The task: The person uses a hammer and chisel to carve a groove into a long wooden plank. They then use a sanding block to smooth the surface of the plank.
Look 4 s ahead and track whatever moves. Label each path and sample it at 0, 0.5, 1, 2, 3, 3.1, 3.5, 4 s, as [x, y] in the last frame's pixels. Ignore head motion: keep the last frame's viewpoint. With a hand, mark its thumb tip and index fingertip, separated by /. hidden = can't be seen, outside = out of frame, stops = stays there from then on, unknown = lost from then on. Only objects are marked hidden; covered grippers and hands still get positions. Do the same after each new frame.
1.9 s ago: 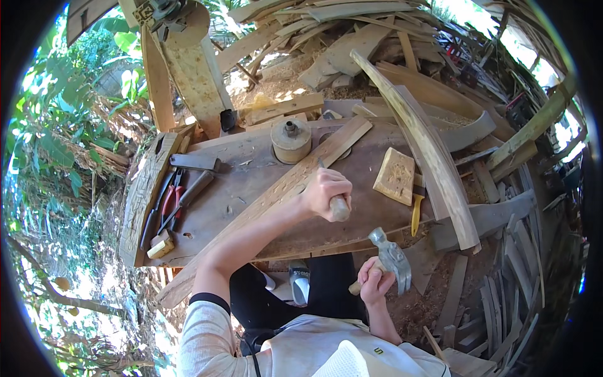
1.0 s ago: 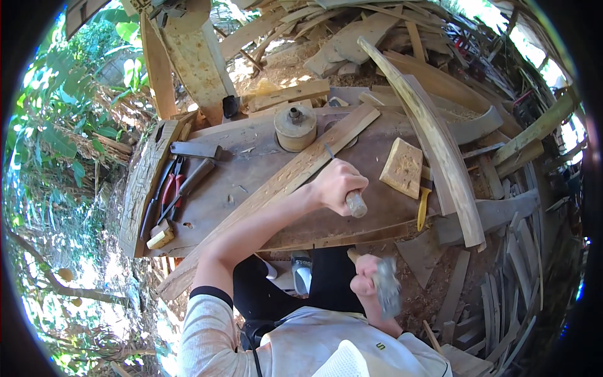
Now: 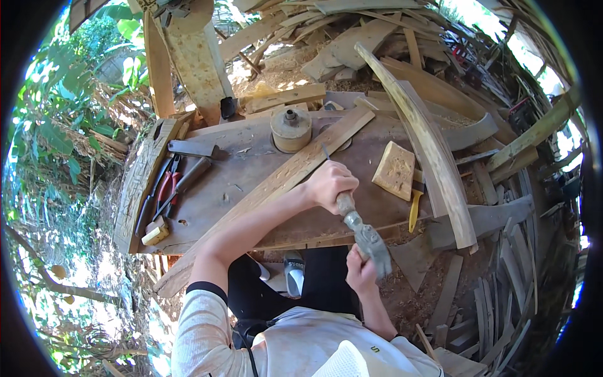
claw hammer with wooden handle: [367, 252] [377, 259] [389, 285] [391, 290] [383, 275] [382, 285] [375, 280] [376, 275]
chisel with wooden handle: [337, 183] [314, 163] [344, 190] [346, 201] [346, 194] stops
left hand: [352, 201]/[345, 192] [337, 164]/[328, 163] [357, 208]/[350, 200] [356, 222]/[353, 210] [356, 213]/[352, 201] stops
right hand: [353, 254]/[351, 259] [374, 254]/[365, 262] [373, 281]/[371, 272] [376, 290]/[371, 288] [363, 270]/[361, 271] [363, 270]/[361, 273] [358, 268]/[354, 272] [362, 268]/[356, 270]

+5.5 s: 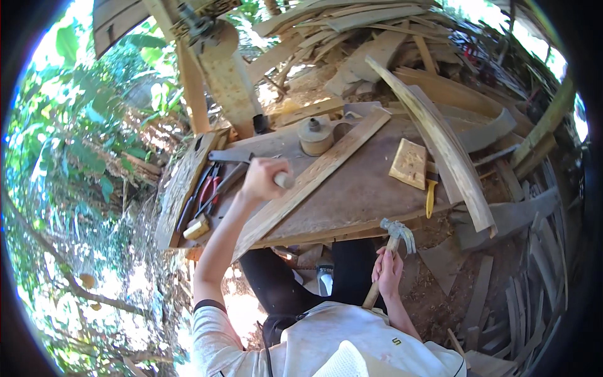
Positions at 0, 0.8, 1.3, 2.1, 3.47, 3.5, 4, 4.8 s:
claw hammer with wooden handle: [387, 256] [387, 255] [340, 203] [262, 228] [210, 211] stops
round brown sanding pad: [344, 132] [344, 132] [344, 132] [344, 132] [349, 122] [347, 121] [334, 152] [310, 189]
left hand: [286, 181]/[284, 174] [270, 183]/[264, 178] [225, 255]/[224, 250] [251, 261]/[260, 253] [215, 250]/[200, 239] [213, 251]/[197, 239] [277, 235]/[262, 211] [267, 260]/[267, 231]
right hand: [389, 250]/[379, 254] [386, 247]/[378, 244] [326, 193]/[329, 195] [283, 237]/[288, 208] [339, 130]/[343, 120] [336, 130]/[341, 121] [339, 137]/[341, 133] [313, 199]/[308, 187]

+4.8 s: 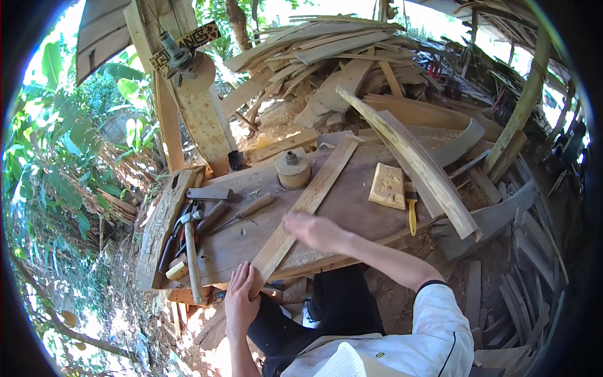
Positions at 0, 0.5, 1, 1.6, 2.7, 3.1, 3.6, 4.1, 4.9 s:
round brown sanding pad: [294, 222] [328, 189] [309, 211] [327, 194] stops
left hand: [256, 296]/[254, 267] [256, 300]/[255, 270] [253, 301]/[252, 271] [262, 285]/[256, 266] [312, 202]/[311, 198] [310, 198]/[310, 193] [312, 200]/[310, 197] [306, 194]/[304, 191] [309, 204]/[309, 201]
right hand: [297, 231]/[292, 220] [317, 208]/[311, 201] [314, 210]/[312, 204] [323, 201]/[321, 193] stops

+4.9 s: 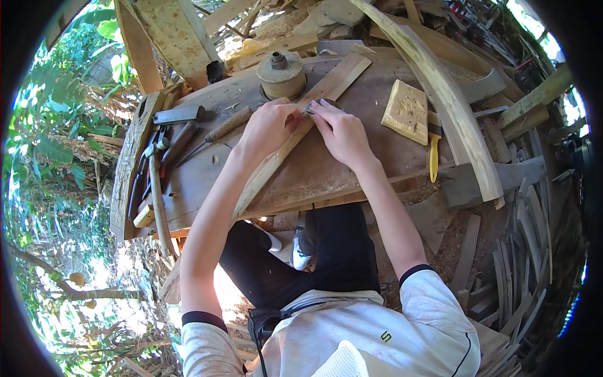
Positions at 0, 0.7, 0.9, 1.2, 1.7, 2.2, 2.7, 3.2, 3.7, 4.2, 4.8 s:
long wooden plank: [266, 167] [262, 169] [264, 169] [263, 169] [269, 163] [263, 169] [257, 169] [255, 175] [254, 180] [253, 182] [256, 172]
round brown sanding pad: [320, 109] [319, 109] [322, 109] [321, 109] [322, 110] [315, 112] [317, 112] [306, 123] [273, 158] [309, 119] [295, 120]
left hand: [297, 122]/[297, 118] [295, 121]/[296, 116] [294, 121]/[297, 114] [294, 121]/[293, 114] [299, 123]/[292, 119] [293, 128]/[285, 122] [260, 160]/[259, 130] [210, 265]/[231, 252] [195, 259]/[212, 251] [187, 265]/[202, 259] [183, 269]/[196, 269]
right hand: [317, 116]/[315, 107] [317, 116]/[315, 106] [317, 117]/[314, 107] [315, 117]/[313, 108] [317, 117]/[313, 109] [313, 119]/[309, 111] [316, 119]/[312, 111] [296, 141]/[291, 130] [283, 160]/[274, 152] [298, 132]/[301, 125] [289, 141]/[282, 130]

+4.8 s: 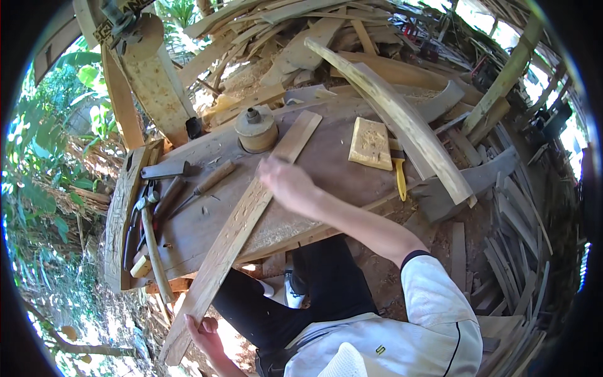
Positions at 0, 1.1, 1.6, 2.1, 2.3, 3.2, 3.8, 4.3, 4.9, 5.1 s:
long wooden plank: [242, 220] [244, 226] [241, 240] [239, 246] [237, 249] [237, 245] [243, 237] stops
round brown sanding pad: [273, 168] [279, 165] [250, 209] [259, 184] [273, 159] [280, 152] [275, 176] [279, 181] [276, 178] [270, 193]
left hand: [182, 317]/[195, 317] [180, 317]/[195, 312] [189, 332]/[202, 324] [184, 349]/[196, 337] [182, 354]/[191, 343] [178, 350]/[189, 339] [189, 337]/[208, 334] [201, 329]/[220, 324] stops
right hand: [270, 188]/[263, 178] [269, 188]/[263, 179] [251, 218]/[246, 205] [260, 191]/[255, 182] [272, 170]/[268, 163] [271, 177]/[264, 164] [268, 205]/[260, 189] [270, 199]/[271, 190] stops

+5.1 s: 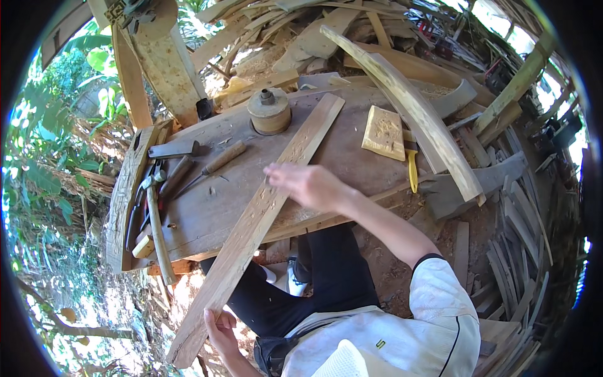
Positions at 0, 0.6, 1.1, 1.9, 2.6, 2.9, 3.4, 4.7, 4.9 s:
long wooden plank: [253, 219] [256, 221] [256, 222] [253, 226] [258, 225] [254, 233] [265, 220] [268, 224] [262, 233]
round brown sanding pad: [279, 176] [282, 164] [277, 189] [258, 203] [225, 261] [280, 183] [215, 291] [199, 324] [211, 271]
left hand: [202, 309]/[220, 310] [203, 304]/[218, 320] [200, 302]/[215, 315] [202, 300]/[219, 312] [204, 302]/[223, 290] [201, 302]/[224, 289] [219, 301]/[230, 286] [231, 283]/[243, 293] [225, 290]/[238, 289]
right hand: [281, 184]/[278, 172] [278, 178]/[270, 171] [290, 184]/[275, 178] [263, 218]/[251, 208] [239, 273]/[223, 258] [286, 195]/[273, 186] [224, 301]/[209, 290] [213, 325]/[195, 318] [223, 280]/[212, 272]

